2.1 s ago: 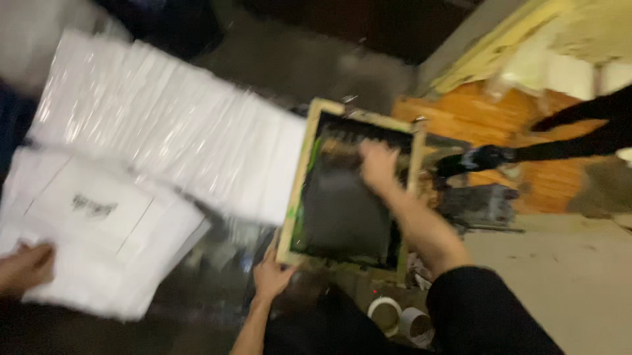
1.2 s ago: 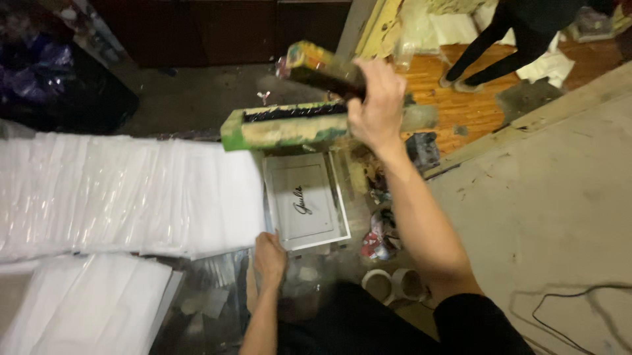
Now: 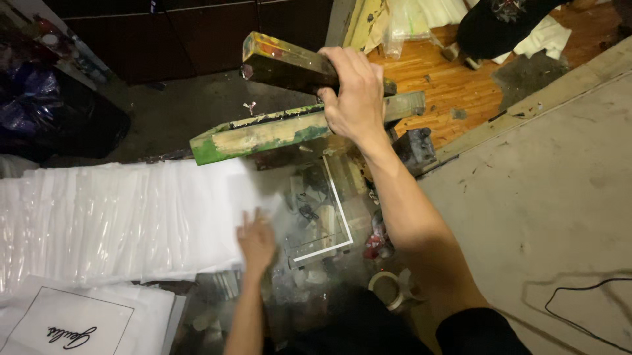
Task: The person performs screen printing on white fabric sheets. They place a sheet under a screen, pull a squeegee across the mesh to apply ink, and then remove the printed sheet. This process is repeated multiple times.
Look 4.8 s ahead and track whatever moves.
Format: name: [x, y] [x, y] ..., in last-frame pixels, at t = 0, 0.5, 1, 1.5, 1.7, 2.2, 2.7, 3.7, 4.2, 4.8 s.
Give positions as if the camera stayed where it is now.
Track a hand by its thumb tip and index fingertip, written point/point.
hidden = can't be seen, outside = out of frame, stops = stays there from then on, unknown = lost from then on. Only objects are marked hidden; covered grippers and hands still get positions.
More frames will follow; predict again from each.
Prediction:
wooden screen printing frame: [306, 128] [298, 131] [303, 128] [303, 199] [302, 203] [298, 195] [297, 189] [303, 152] [300, 122] [304, 99]
wooden squeegee: [314, 69] [304, 71] [305, 75] [315, 227] [289, 162] [319, 236] [305, 200] [319, 106] [304, 61] [320, 38]
translucent white sheet: [252, 212] [297, 213] [294, 213] hidden hidden hidden hidden [292, 224] [261, 244] [55, 348]
left hand: [267, 226]/[269, 214] [320, 231]/[300, 207] [322, 225]/[301, 202] [285, 285]/[269, 282] [284, 288]/[270, 289] [283, 284]/[266, 292] [280, 290]/[265, 288] [274, 248]/[271, 253] [257, 265]/[257, 272] outside
right hand: [326, 93]/[322, 58] [318, 97]/[315, 58] [317, 95]/[315, 55] [321, 235]/[308, 221] [287, 176]/[280, 155] [323, 248]/[314, 231] [312, 205]/[300, 194] [337, 136]/[330, 98] [325, 82]/[316, 45] [340, 60]/[338, 49]

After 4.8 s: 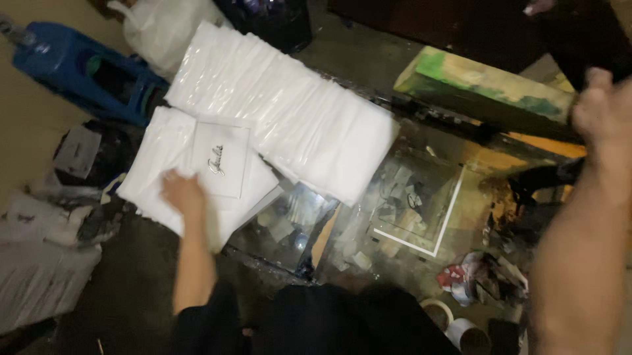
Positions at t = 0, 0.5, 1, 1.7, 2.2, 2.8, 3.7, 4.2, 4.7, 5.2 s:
wooden screen printing frame: [513, 99] [531, 112] [513, 115] [443, 168] [413, 184] [414, 177] [447, 154] [501, 117] [526, 114] [522, 111]
wooden squeegee: [592, 44] [583, 56] [569, 59] [461, 205] [435, 146] [410, 223] [507, 161] [577, 62] [579, 56] [588, 69]
translucent white sheet: hidden [350, 153] [411, 192] hidden hidden hidden [404, 208] [320, 171] [234, 145] [234, 145]
translucent white sheet: hidden hidden hidden hidden hidden hidden hidden hidden [348, 153] [408, 192]
left hand: [201, 175]/[180, 171] [342, 168]/[348, 155] [420, 227]/[417, 192] [376, 227]/[364, 200] [351, 244]/[338, 233] [350, 238]/[332, 232] [373, 191]/[368, 179] [281, 193]/[279, 195] [339, 168]/[337, 143] [413, 225]/[405, 199]
right hand: [597, 79]/[603, 66] [576, 89]/[617, 50] [565, 89]/[607, 47] [475, 210]/[476, 193] [429, 159]/[435, 138] [411, 228]/[410, 212] [511, 195]/[529, 165] [574, 105]/[611, 61] [581, 93]/[618, 52] [570, 91]/[617, 59]

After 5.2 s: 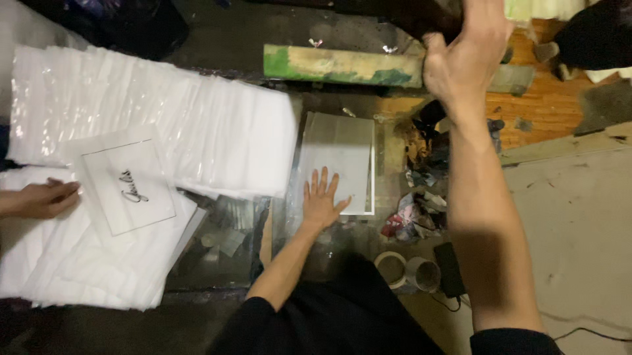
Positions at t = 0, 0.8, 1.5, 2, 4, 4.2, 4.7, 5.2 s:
wooden screen printing frame: [395, 69] [353, 127] [334, 154] [335, 152] [400, 80] [388, 83] stops
wooden squeegee: [434, 15] [389, 128] [346, 175] [345, 194] [425, 9] [417, 14] [411, 14] [407, 16]
translucent white sheet: [334, 166] [334, 200] hidden hidden [72, 239] [82, 235] stops
translucent white sheet: hidden hidden hidden hidden hidden [258, 144] [311, 155] [328, 163]
left hand: [348, 196]/[334, 173] [331, 205]/[313, 184] [298, 233]/[279, 230] [296, 234]/[275, 232] [186, 189]/[170, 173] [261, 164]/[254, 141] [330, 188]/[313, 164] [333, 191]/[325, 173]
right hand: [428, 39]/outside [403, 147]/[407, 130] [346, 186]/[343, 163] [346, 203]/[343, 186] [433, 42]/[452, 10] [422, 53]/[439, 11] [417, 54]/[436, 7] [414, 54]/[433, 6]

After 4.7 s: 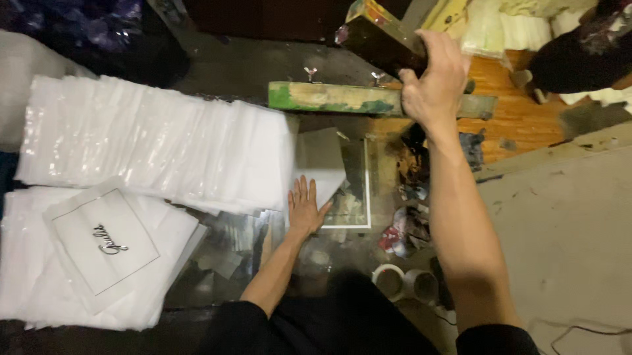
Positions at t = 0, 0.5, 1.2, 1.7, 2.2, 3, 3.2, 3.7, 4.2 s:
translucent white sheet: [311, 173] [327, 179] [333, 182] [334, 181] [334, 179] [287, 234] [333, 309] [333, 200] [333, 193]
left hand: [329, 202]/[313, 180] [332, 205]/[324, 189] [332, 222]/[326, 187] [334, 217]/[326, 186] [299, 152]/[299, 146] [291, 281]/[263, 277] [265, 285]/[266, 287] [303, 163]/[301, 165] [308, 166]/[293, 152]

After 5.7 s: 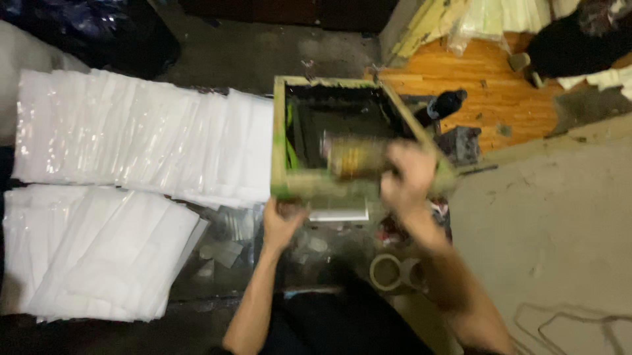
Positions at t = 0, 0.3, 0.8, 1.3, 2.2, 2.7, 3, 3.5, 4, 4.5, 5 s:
wooden screen printing frame: [351, 143] [332, 162] [331, 163] [328, 165] [344, 153] [380, 105] [386, 88] [390, 94] [378, 101] [379, 101] [346, 150]
wooden squeegee: [375, 160] [344, 154] [341, 194] [342, 202] [361, 191] [398, 48] [408, 21] [404, 42] [396, 52] [394, 51] [364, 176]
translucent white sheet: [338, 209] hidden hidden hidden hidden [329, 182] [201, 203] [145, 210] [145, 210] [145, 210] hidden
translucent white sheet: hidden hidden hidden hidden hidden hidden hidden [264, 159] [328, 171] [332, 174] hidden
left hand: [309, 211]/[293, 193] [305, 239]/[291, 230] [300, 242]/[287, 234] [299, 246]/[277, 244] [302, 218]/[286, 208] [291, 199]/[288, 205] [168, 236]/[164, 241] [269, 167]/[271, 151] [346, 206]/[336, 179] [351, 207]/[340, 181] [315, 223]/[298, 203]
right hand: [383, 168]/[385, 153] [351, 160]/[341, 149] [345, 197]/[339, 190] [344, 219]/[339, 197] [372, 201]/[368, 183] [414, 83]/[422, 45] [416, 49]/[431, 21] [414, 68]/[427, 28] [403, 79]/[418, 42] [403, 79]/[417, 42] [375, 181]/[375, 161]

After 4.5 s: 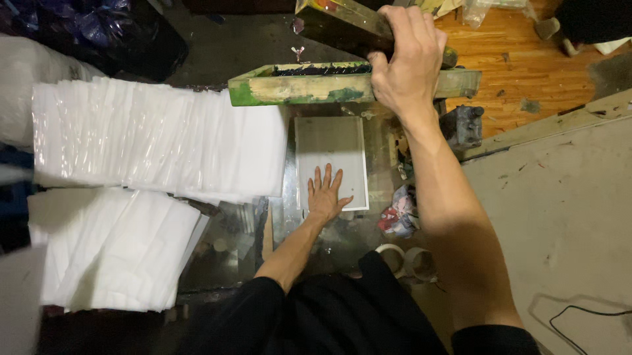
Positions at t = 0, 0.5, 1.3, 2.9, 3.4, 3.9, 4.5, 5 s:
wooden screen printing frame: [351, 86] [335, 139] [324, 160] [349, 72] [350, 62] [350, 56] [347, 69] [350, 68]
wooden squeegee: [360, 30] [350, 165] [336, 197] outside outside outside [370, 23] [366, 21]
translucent white sheet: [331, 164] hidden hidden [311, 169] [137, 205] stops
translucent white sheet: hidden hidden hidden hidden hidden [263, 148] [330, 156] [330, 154]
left hand: [351, 197]/[340, 170] [311, 214]/[294, 196] [301, 231]/[287, 226] [274, 198]/[274, 202] [137, 215]/[111, 215] [276, 169]/[275, 157] [340, 202]/[337, 170] [337, 199]/[336, 167]
right hand: [374, 59]/[383, 17] [363, 169]/[360, 149] [339, 209]/[336, 189] [376, 44]/outside unknown

